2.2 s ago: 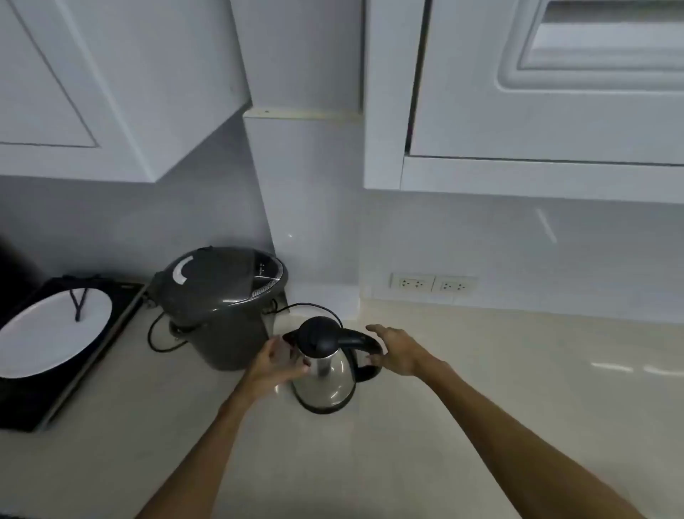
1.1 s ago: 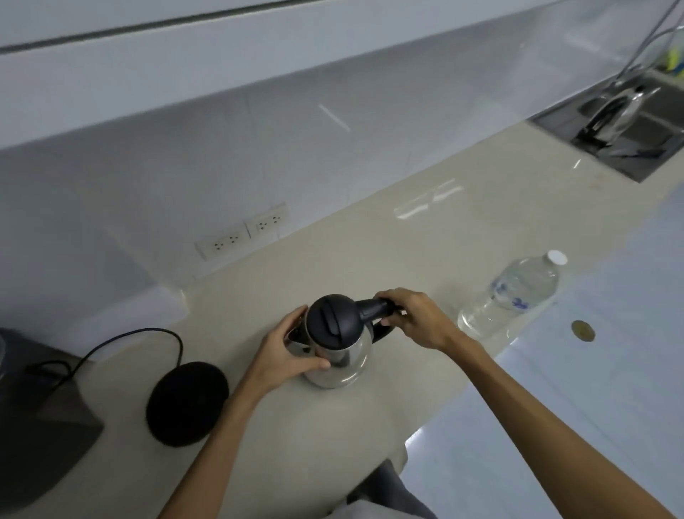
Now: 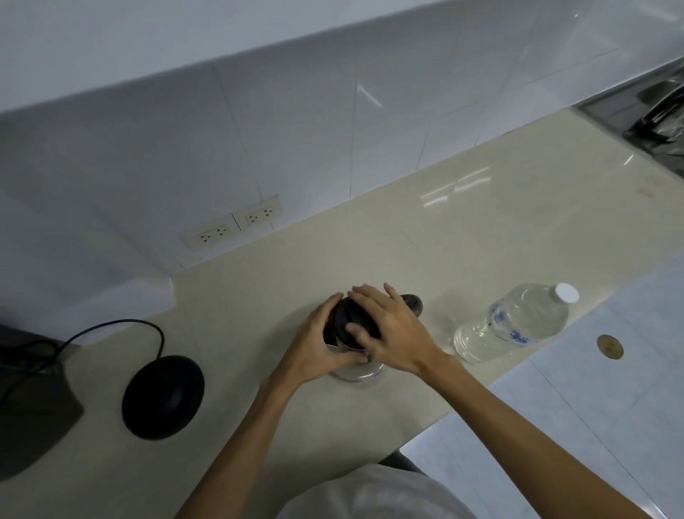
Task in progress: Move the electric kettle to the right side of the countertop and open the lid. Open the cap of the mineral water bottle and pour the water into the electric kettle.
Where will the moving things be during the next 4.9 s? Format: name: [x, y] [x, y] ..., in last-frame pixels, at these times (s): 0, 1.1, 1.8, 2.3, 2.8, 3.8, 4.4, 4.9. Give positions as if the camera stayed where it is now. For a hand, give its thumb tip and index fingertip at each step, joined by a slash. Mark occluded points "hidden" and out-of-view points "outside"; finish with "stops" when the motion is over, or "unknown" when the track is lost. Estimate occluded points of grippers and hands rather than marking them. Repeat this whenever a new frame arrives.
clear plastic water bottle: [513, 322] [513, 322] [511, 320] [514, 320] [516, 316] [515, 321] [512, 331] [438, 400]
white bottle cap: [566, 293] [566, 293] [561, 292] [560, 293] [568, 287] [498, 362] stops
left hand: [369, 356]/[342, 294] [366, 358]/[339, 298] [554, 344]/[531, 276] [546, 336]/[540, 286] [547, 336]/[535, 280] [523, 358]/[492, 289] [497, 367]/[491, 339] [442, 438]/[426, 389]
right hand: [352, 325]/[351, 296] [415, 280]/[415, 256] [560, 287]/[583, 300] [571, 304]/[547, 288] [571, 299]/[556, 282] [549, 342]/[549, 327] [501, 351]/[526, 309] [421, 406]/[442, 355]

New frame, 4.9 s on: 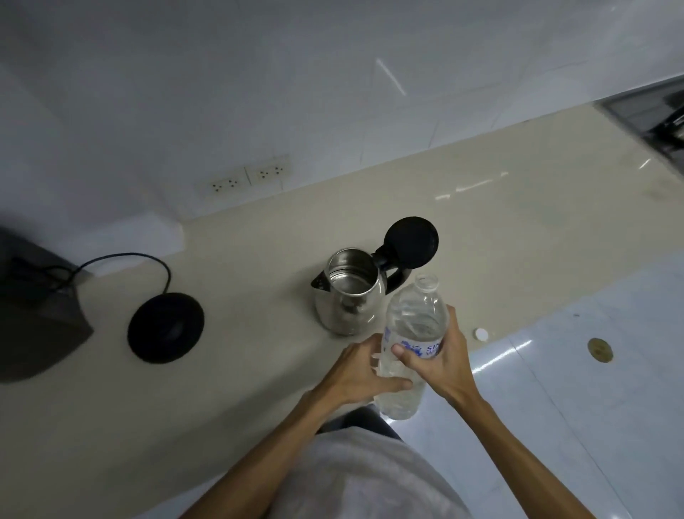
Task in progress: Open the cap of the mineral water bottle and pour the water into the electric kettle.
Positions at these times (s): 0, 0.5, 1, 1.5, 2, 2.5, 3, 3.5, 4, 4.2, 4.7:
clear plastic water bottle: [410, 348] [367, 380] [370, 398] [373, 402] [375, 404] [378, 403] stops
left hand: [410, 383]/[402, 342] [359, 387]/[349, 341] [359, 396]/[354, 352] [359, 398]/[356, 354] [360, 399]/[357, 355] [359, 397]/[355, 355] stops
right hand: [393, 347]/[420, 308] [351, 330]/[363, 317] [354, 327]/[358, 333] [362, 323]/[360, 337] [362, 322]/[357, 337] [365, 319]/[355, 337] [362, 317]/[354, 338] stops

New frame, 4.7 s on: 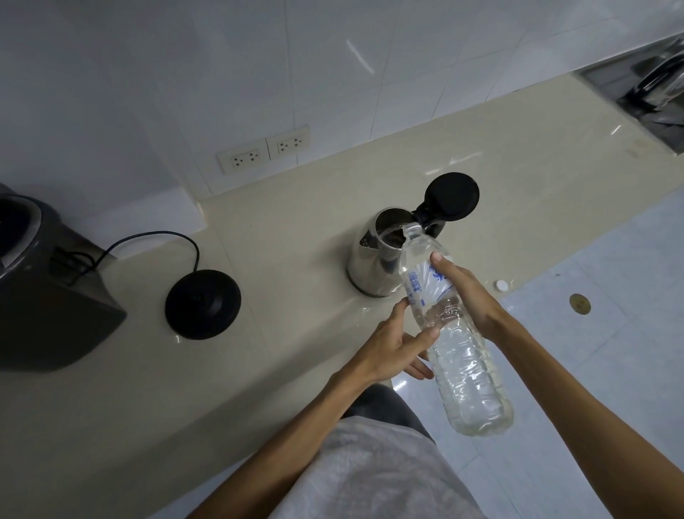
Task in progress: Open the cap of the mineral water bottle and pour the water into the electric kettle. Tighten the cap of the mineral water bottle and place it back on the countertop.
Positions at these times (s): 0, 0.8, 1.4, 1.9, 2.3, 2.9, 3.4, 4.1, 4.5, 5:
clear plastic water bottle: [452, 330] [482, 260] [525, 215] [521, 213] [514, 222] [528, 213] [527, 213] [514, 220] [513, 222] [508, 223]
white bottle cap: [501, 286] [501, 286] [501, 286] [501, 286] [503, 285] [584, 168] [566, 172] [565, 175] stops
left hand: [437, 329]/[421, 293] [492, 292]/[465, 245] [513, 246]/[506, 209] [517, 241]/[502, 205] [512, 246]/[484, 209] [562, 212]/[516, 176] [565, 199]/[542, 176] [550, 206]/[536, 178] [548, 205]/[540, 175] [550, 206]/[532, 178]
right hand: [433, 255]/[416, 279] [485, 249]/[491, 211] [532, 225]/[546, 185] [531, 229]/[536, 185] [499, 292]/[497, 277] [585, 178]/[579, 162] [575, 178]/[554, 175] [563, 177]/[568, 168] [565, 179]/[554, 167] [558, 180]/[561, 166]

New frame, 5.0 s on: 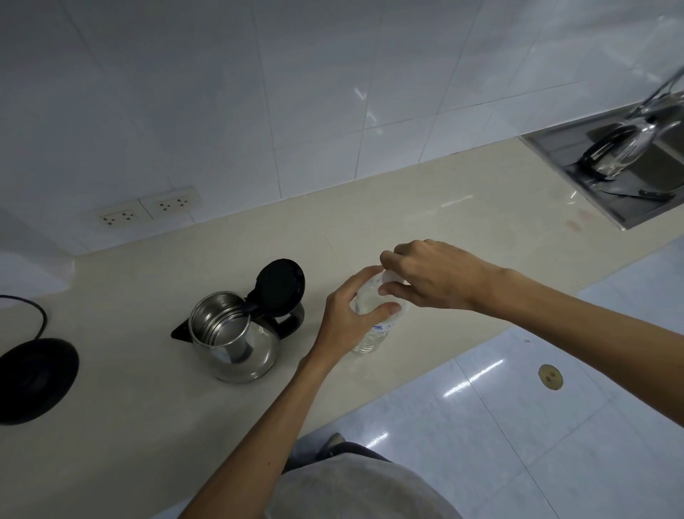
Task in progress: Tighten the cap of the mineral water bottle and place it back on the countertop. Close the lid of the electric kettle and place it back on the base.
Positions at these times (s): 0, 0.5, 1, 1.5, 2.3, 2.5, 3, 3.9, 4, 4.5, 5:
steel electric kettle with black lid: [233, 334] [233, 334] [229, 338] [224, 346] [223, 347] [229, 336] [233, 336] [3, 362] outside outside outside
clear plastic water bottle: [377, 311] [397, 314] stops
left hand: [395, 306]/[381, 269] [316, 359]/[296, 331] [192, 354]/[160, 333] [214, 355]/[189, 316] [213, 353]/[193, 319] [214, 357]/[189, 317] [219, 357]/[197, 324] outside outside outside outside
right hand: [377, 284]/[392, 264] [338, 285]/[364, 261] [258, 284]/[279, 251] [173, 336]/[188, 299] [189, 327]/[196, 305] [220, 280]/[229, 263] [283, 292]/[273, 297] [56, 297]/[58, 311] [23, 296]/[32, 309] outside/[2, 316] outside/[9, 326]

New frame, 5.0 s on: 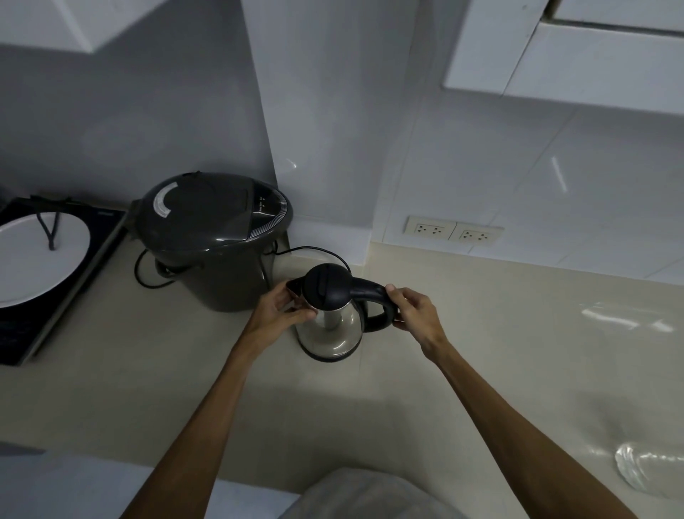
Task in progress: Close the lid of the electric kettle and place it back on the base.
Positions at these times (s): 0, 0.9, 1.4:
left hand: [312, 319]/[306, 288] [319, 295]/[314, 299] [322, 296]/[315, 285]
right hand: [388, 284]/[383, 298] [373, 318]/[378, 290] [364, 339]/[390, 293]

